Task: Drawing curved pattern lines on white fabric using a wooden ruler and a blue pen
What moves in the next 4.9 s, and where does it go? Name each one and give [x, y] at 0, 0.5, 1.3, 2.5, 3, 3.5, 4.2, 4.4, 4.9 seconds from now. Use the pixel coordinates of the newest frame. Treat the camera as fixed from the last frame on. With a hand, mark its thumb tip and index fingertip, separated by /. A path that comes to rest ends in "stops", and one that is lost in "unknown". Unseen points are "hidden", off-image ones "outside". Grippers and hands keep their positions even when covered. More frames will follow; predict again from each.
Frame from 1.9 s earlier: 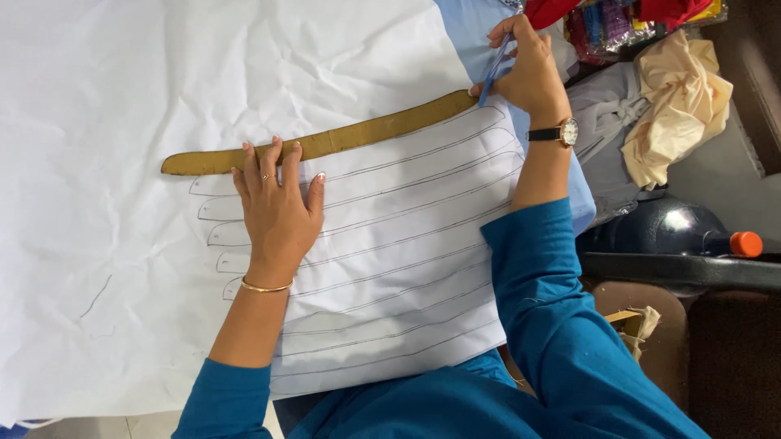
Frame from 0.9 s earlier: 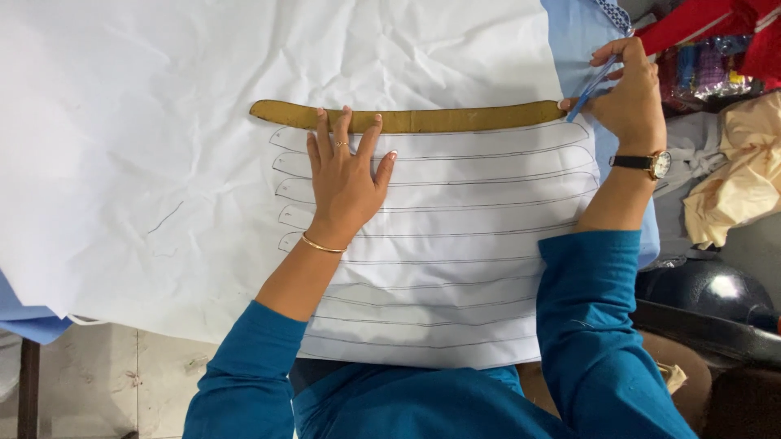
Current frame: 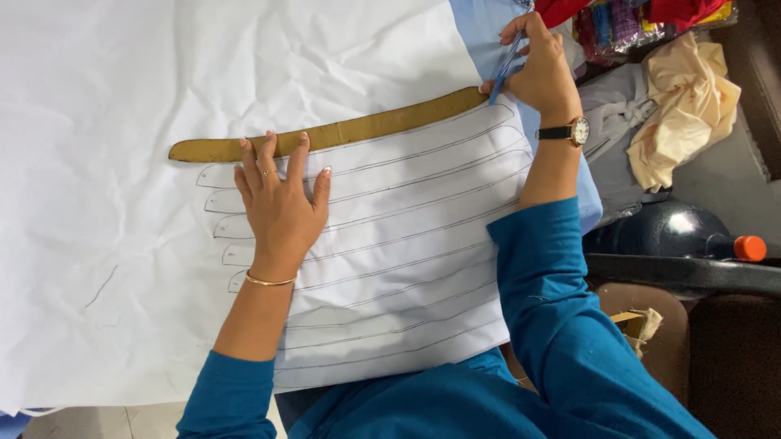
blue pen: [505, 67] [505, 68] [507, 64] [504, 69] [502, 70] [499, 74] [500, 70] [540, 35] [421, 72]
left hand: [324, 171]/[304, 140] [323, 172]/[304, 141] [324, 172]/[324, 144] [325, 172]/[323, 144] [319, 178]/[320, 149] [355, 185]/[346, 144] [353, 178]/[347, 140] stops
right hand: [483, 93]/[508, 41] [485, 94]/[509, 43] [483, 85]/[511, 40] [483, 97]/[507, 41] [481, 92]/[503, 44] [481, 95]/[501, 47] [478, 94]/[505, 43] [515, 13]/[492, 8] [396, 71]/[399, 85]

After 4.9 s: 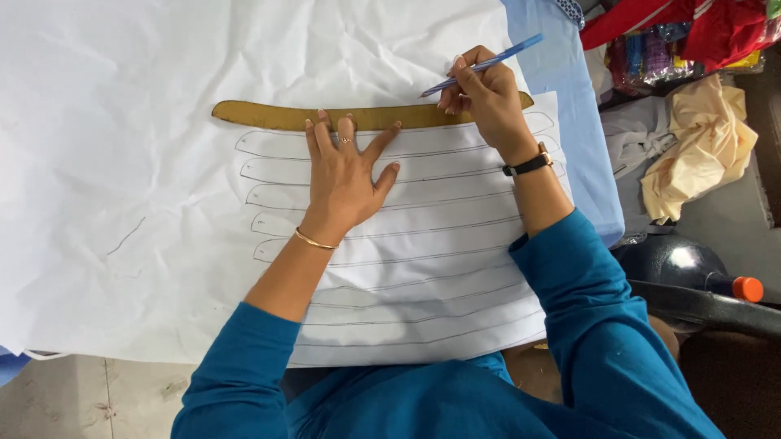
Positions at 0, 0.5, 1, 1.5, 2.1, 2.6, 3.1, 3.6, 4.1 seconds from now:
blue pen: [482, 66] [463, 78] [430, 83] [398, 77] [436, 77] [371, 76] [369, 75] [335, 70] [278, 74]
left hand: [397, 161]/[397, 123] [394, 162]/[395, 124] [392, 164]/[391, 127] [391, 164]/[389, 127] [391, 164]/[390, 127] [390, 165]/[387, 129] [391, 165]/[387, 127] [388, 163]/[382, 134] [391, 164]/[380, 134]
right hand: [458, 61]/[457, 76] [434, 76]/[440, 93] [399, 86]/[408, 98] [367, 87]/[373, 95] [405, 88]/[409, 94] [339, 85]/[349, 93] [338, 86]/[348, 94] [306, 87]/[317, 93] [254, 91]/[266, 96]

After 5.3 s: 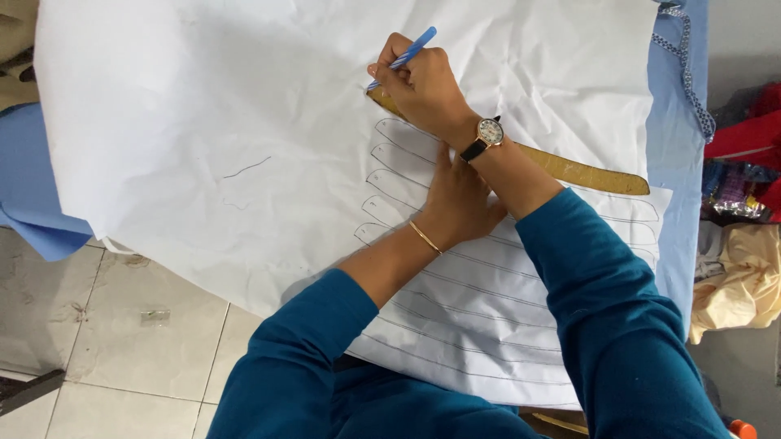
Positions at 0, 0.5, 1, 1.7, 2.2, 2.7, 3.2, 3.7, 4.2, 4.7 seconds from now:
blue pen: [402, 60] [401, 60] [402, 60] [400, 47] [383, 46] [381, 43] [411, 43] [445, 62] [402, 66] [394, 72]
left hand: [512, 196]/[509, 146] [513, 197]/[510, 144] [510, 196]/[512, 149] [513, 201]/[505, 141] [511, 197]/[500, 158] [511, 198]/[504, 146] [511, 199]/[501, 167] [510, 200]/[501, 169] [511, 197]/[498, 166] [508, 197]/[498, 160]
right hand: [374, 68]/[390, 79] [372, 68]/[386, 80] [373, 69]/[384, 80] [372, 55]/[383, 70] [368, 35]/[380, 53] [361, 40]/[375, 55] [392, 50]/[403, 60] [424, 77]/[435, 84] [374, 75]/[383, 86] [373, 84]/[381, 91]

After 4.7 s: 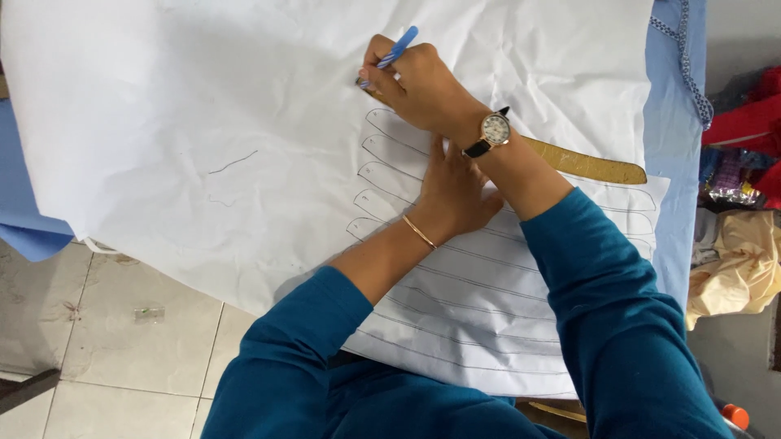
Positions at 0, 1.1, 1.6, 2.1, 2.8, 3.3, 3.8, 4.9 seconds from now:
blue pen: [387, 57] [385, 59] [431, 71] [390, 51] [436, 74] [534, 137] [528, 149] [536, 151]
left hand: [506, 187]/[496, 148] [510, 184]/[499, 138] [509, 190]/[506, 157] [512, 189]/[494, 148] [512, 188]/[513, 149] [510, 189]/[514, 155] [507, 187]/[510, 158] [440, 113]/[492, 143]
right hand: [365, 71]/[374, 78] [362, 70]/[372, 79] [414, 91]/[420, 102] [369, 71]/[378, 79] [426, 92]/[426, 102] [517, 123]/[510, 113] [530, 146]/[524, 146] [548, 151]/[535, 140]

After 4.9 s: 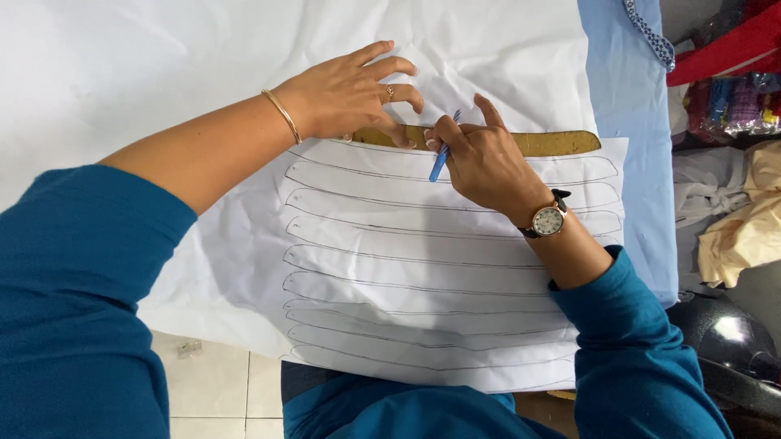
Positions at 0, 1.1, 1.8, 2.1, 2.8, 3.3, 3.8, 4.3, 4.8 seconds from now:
blue pen: [444, 146] [459, 141] [403, 146] [363, 137] [347, 136] [384, 131] [389, 135] [378, 148] [388, 141]
left hand: [353, 127]/[407, 146] [352, 136]/[426, 138] [351, 137]/[399, 130] [358, 129]/[389, 115] [343, 129]/[395, 120] [349, 140]/[375, 103] [350, 139]/[396, 127] [349, 139]/[408, 139] [350, 139]/[392, 127]
right hand: [458, 144]/[438, 137] [454, 128]/[446, 128] [379, 157]/[387, 150] [353, 142]/[354, 134] [339, 138]/[337, 134] [377, 131]/[375, 135] [377, 139]/[378, 140] [369, 149]/[369, 150] [377, 143]/[375, 140]

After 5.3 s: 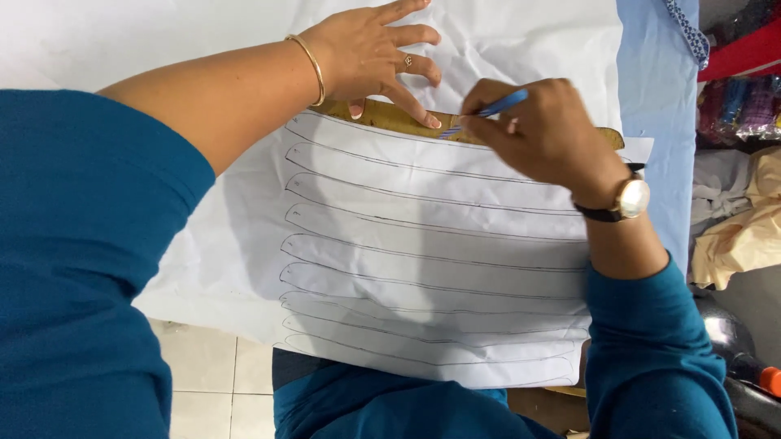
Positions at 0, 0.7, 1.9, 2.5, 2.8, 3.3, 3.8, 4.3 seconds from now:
blue pen: [483, 113] [448, 120] [629, 81] [569, 107] [570, 104] [547, 100] [543, 105] [542, 98]
left hand: [364, 117]/[435, 127] [357, 120]/[425, 118] [362, 115]/[440, 129] [365, 107]/[429, 121] [350, 114]/[461, 127] [388, 76]/[463, 131] [387, 79]/[461, 133] [382, 85]/[461, 135]
right hand: [468, 116]/[470, 121] [433, 123]/[443, 135] [618, 79]/[605, 106] [574, 91]/[540, 117] [573, 89]/[539, 112] [537, 94]/[527, 116] [532, 102]/[521, 118] [534, 93]/[521, 123]

